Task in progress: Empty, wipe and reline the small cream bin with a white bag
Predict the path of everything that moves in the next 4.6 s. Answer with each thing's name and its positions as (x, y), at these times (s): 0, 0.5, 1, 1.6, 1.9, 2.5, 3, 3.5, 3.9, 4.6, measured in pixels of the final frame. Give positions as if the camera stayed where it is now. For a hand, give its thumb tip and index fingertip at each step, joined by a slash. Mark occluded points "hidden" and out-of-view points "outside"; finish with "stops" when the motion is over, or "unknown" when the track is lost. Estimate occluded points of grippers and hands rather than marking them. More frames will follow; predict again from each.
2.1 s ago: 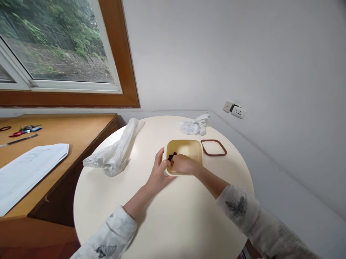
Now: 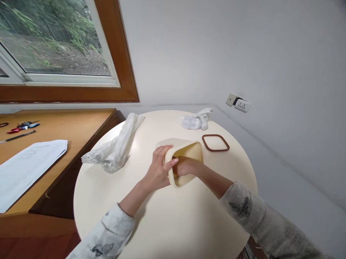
small cream bin: (183, 162) (185, 161) (185, 159) (181, 159) (184, 151) (177, 154) (178, 155) (180, 156) (177, 153) (178, 151)
purple cloth: hidden (179, 163) (180, 179) (183, 168) (178, 167) (170, 170) (174, 165) (177, 161) (171, 175) (166, 168)
left hand: (180, 173)/(179, 159) (183, 175)/(179, 160) (183, 175)/(176, 156) (181, 177)/(177, 154) (174, 167)/(166, 144) (174, 171)/(160, 141) (174, 170)/(165, 144) (177, 174)/(167, 146) (173, 172)/(159, 140) (171, 170)/(156, 140)

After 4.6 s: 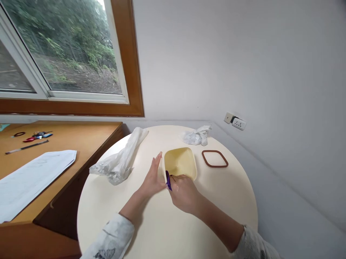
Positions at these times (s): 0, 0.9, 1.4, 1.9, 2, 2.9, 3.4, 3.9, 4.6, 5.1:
small cream bin: (180, 165) (169, 161) (170, 163) (170, 164) (171, 163) (179, 175) (178, 177) (177, 173) (178, 174) (180, 181)
purple cloth: (169, 181) (161, 174) (162, 173) (168, 176) (169, 176) (180, 181) (172, 202) (174, 195) (171, 192) hidden
left hand: (173, 183)/(161, 154) (165, 173)/(150, 158) (167, 176)/(156, 160) (168, 176)/(158, 160) (170, 176)/(158, 159) (176, 191)/(162, 166) (169, 200)/(162, 164) (162, 194)/(157, 161) (175, 192)/(155, 167) (177, 198)/(160, 172)
right hand: (173, 187)/(168, 185) (162, 175)/(161, 183) (165, 177)/(164, 180) unknown

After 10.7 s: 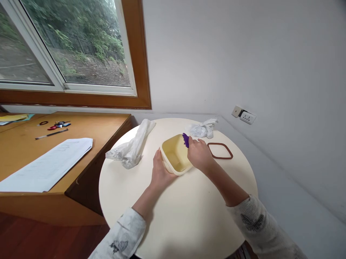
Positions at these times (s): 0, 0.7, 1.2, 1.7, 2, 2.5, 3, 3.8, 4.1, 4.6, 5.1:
small cream bin: hidden hidden hidden (165, 150) (165, 149) (167, 148) (164, 144) (166, 140) stops
purple cloth: (186, 140) (192, 158) (179, 172) (193, 175) (214, 175) (219, 167) (209, 160) (184, 193) (179, 198) (195, 170) (171, 167)
brown square bin rim ring: (220, 151) (220, 151) (220, 151) (220, 151) (220, 151) (220, 151) (221, 151) (195, 175) (191, 176) (186, 176) (184, 175)
right hand: (193, 148)/(190, 137) (199, 166)/(195, 151) (188, 180)/(182, 160) (196, 172)/(187, 164) (217, 169)/(211, 171) (222, 165)/(219, 165) (214, 160)/(210, 158) (193, 194)/(181, 187) (189, 200)/(177, 192) (198, 165)/(194, 163) (173, 171)/(167, 163)

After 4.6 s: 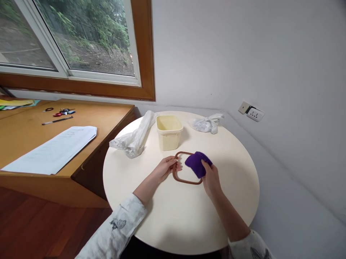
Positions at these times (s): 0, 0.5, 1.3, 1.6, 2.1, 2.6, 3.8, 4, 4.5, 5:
purple cloth: (198, 163) (173, 159) (178, 183) (194, 166) (181, 181) (192, 171) (174, 163) (196, 157) (224, 167) (230, 168)
brown square bin rim ring: (188, 168) (186, 168) (184, 164) (182, 164) (183, 163) (182, 166) (183, 170) (184, 168) (184, 167) (185, 164)
left hand: (178, 159)/(180, 159) (167, 152)/(175, 157) (175, 160)/(176, 152) (173, 157)/(175, 152) (173, 156)/(173, 153) (173, 157)/(173, 156) (171, 152)/(173, 161) (174, 155)/(178, 158) (174, 155)/(177, 157) (173, 154)/(175, 157)
right hand: (201, 158)/(197, 157) (175, 163)/(169, 155) (182, 184)/(175, 181) (196, 166)/(191, 161) (191, 191)/(178, 175) (200, 178)/(191, 163) (177, 160)/(169, 154) (198, 152)/(193, 152) (224, 162)/(226, 164) (205, 166)/(201, 165)

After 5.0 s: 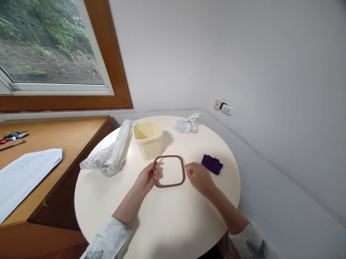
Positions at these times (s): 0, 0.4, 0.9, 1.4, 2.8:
brown square bin rim ring: (169, 171) (171, 167) (182, 153) (180, 147) (177, 149)
left hand: (156, 163)/(159, 165) (158, 165)/(161, 165) (161, 165)/(165, 165) (146, 159)/(139, 159) (148, 156)/(140, 145)
right hand: (189, 169)/(186, 168) (167, 184)/(169, 185) (184, 163)/(185, 163) (182, 155)/(185, 156) (190, 157)/(184, 155)

